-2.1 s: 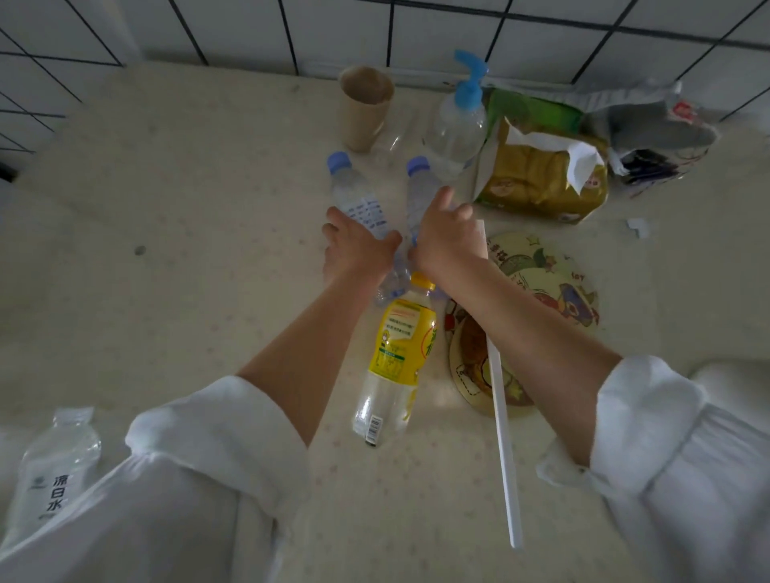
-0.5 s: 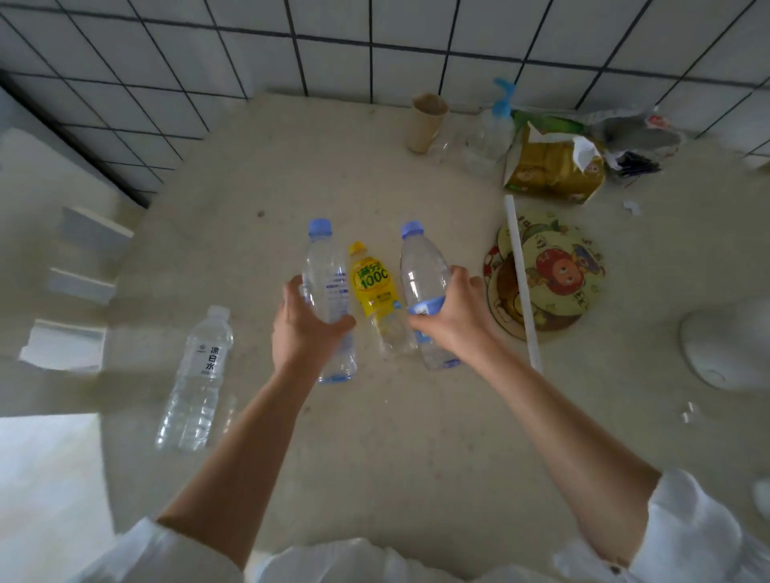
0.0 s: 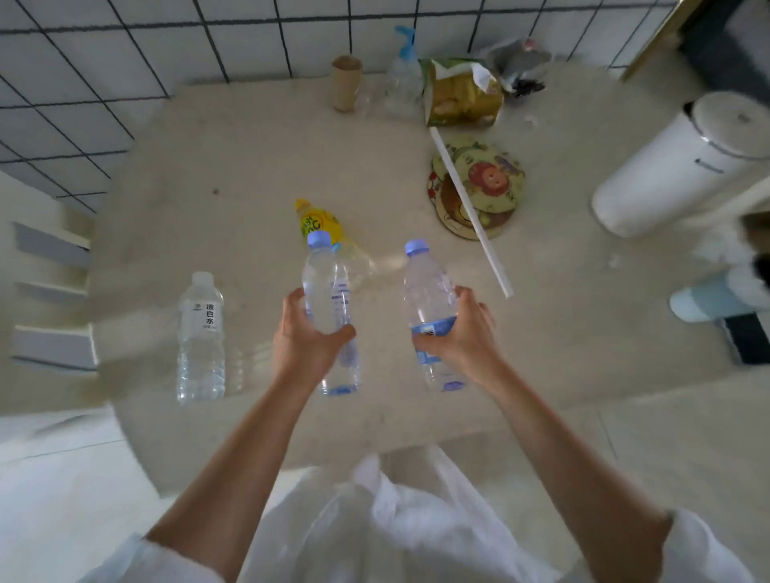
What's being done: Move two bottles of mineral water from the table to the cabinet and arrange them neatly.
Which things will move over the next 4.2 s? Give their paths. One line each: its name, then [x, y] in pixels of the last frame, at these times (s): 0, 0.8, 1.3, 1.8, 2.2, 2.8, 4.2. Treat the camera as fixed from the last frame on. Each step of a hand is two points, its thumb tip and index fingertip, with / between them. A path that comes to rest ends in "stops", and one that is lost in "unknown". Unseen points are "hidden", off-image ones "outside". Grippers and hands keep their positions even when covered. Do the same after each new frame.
slim water bottle with plain blue cap: [331, 315] outside outside outside outside hidden hidden
Ganten water bottle with blue label: [433, 317] outside outside outside outside hidden hidden
left hand: [347, 325]/[311, 290] outside/[609, 551] outside outside unknown
right hand: [412, 334]/[445, 295] outside outside outside unknown

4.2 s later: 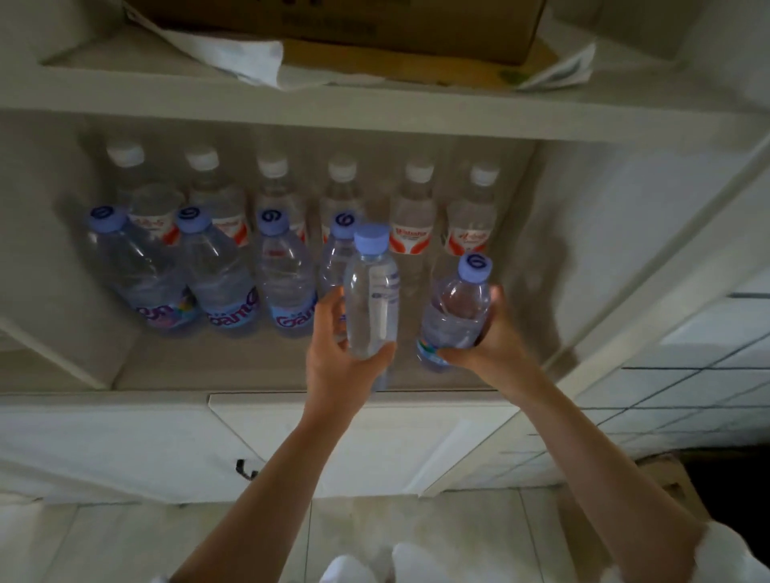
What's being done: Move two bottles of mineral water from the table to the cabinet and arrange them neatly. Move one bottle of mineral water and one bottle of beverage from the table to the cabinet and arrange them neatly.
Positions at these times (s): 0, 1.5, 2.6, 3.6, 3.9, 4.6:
slim water bottle with plain blue cap: [371, 307] [410, 286] [416, 266] [416, 266] hidden hidden
Ganten water bottle with blue label: [454, 315] [472, 300] [462, 282] [462, 282] hidden hidden
left hand: [395, 345]/[354, 294] [440, 311]/[401, 266] [405, 358]/[392, 311] outside outside unknown
right hand: [434, 357]/[462, 291] [458, 334]/[485, 307] [463, 355]/[490, 326] outside outside unknown

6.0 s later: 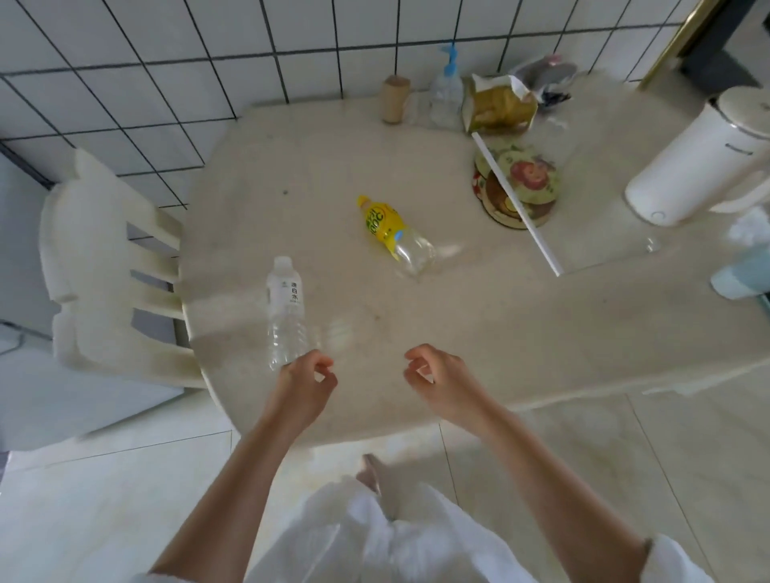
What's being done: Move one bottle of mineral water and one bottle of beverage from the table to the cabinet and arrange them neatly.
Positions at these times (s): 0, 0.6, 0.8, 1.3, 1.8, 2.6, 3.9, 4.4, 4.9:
clear water bottle with white cap and white label: [285, 315] [288, 311] [287, 311] [287, 314] [328, 316] [424, 398] outside hidden hidden
beverage bottle with yellow cap and yellow label: [396, 234] [391, 232] [392, 237] [395, 242] [402, 297] [490, 453] outside hidden hidden
left hand: [330, 376]/[334, 367] [303, 313]/[268, 295] [303, 315]/[266, 303] [303, 316]/[274, 313] [347, 323]/[328, 318] [438, 428]/[428, 395] outside unknown
right hand: [406, 369]/[408, 356] [399, 231]/[412, 224] [388, 233]/[407, 224] [384, 245]/[403, 231] [380, 301]/[399, 295] [463, 454]/[481, 443] outside unknown

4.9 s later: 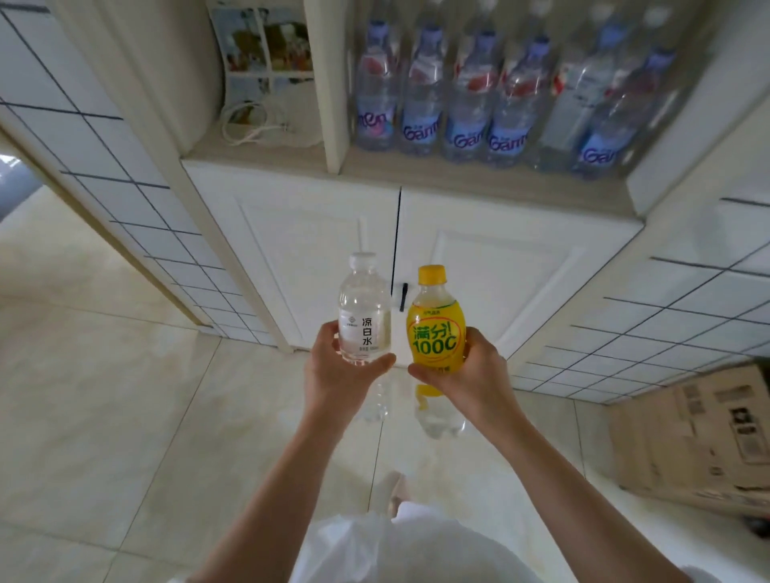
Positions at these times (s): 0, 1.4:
clear water bottle with white cap and white label: [365, 337] [380, 105]
beverage bottle with yellow cap and yellow label: [437, 350] [427, 112]
left hand: [393, 358]/[356, 329] [401, 132]/[379, 101]
right hand: [410, 366]/[441, 343] [399, 126]/[433, 104]

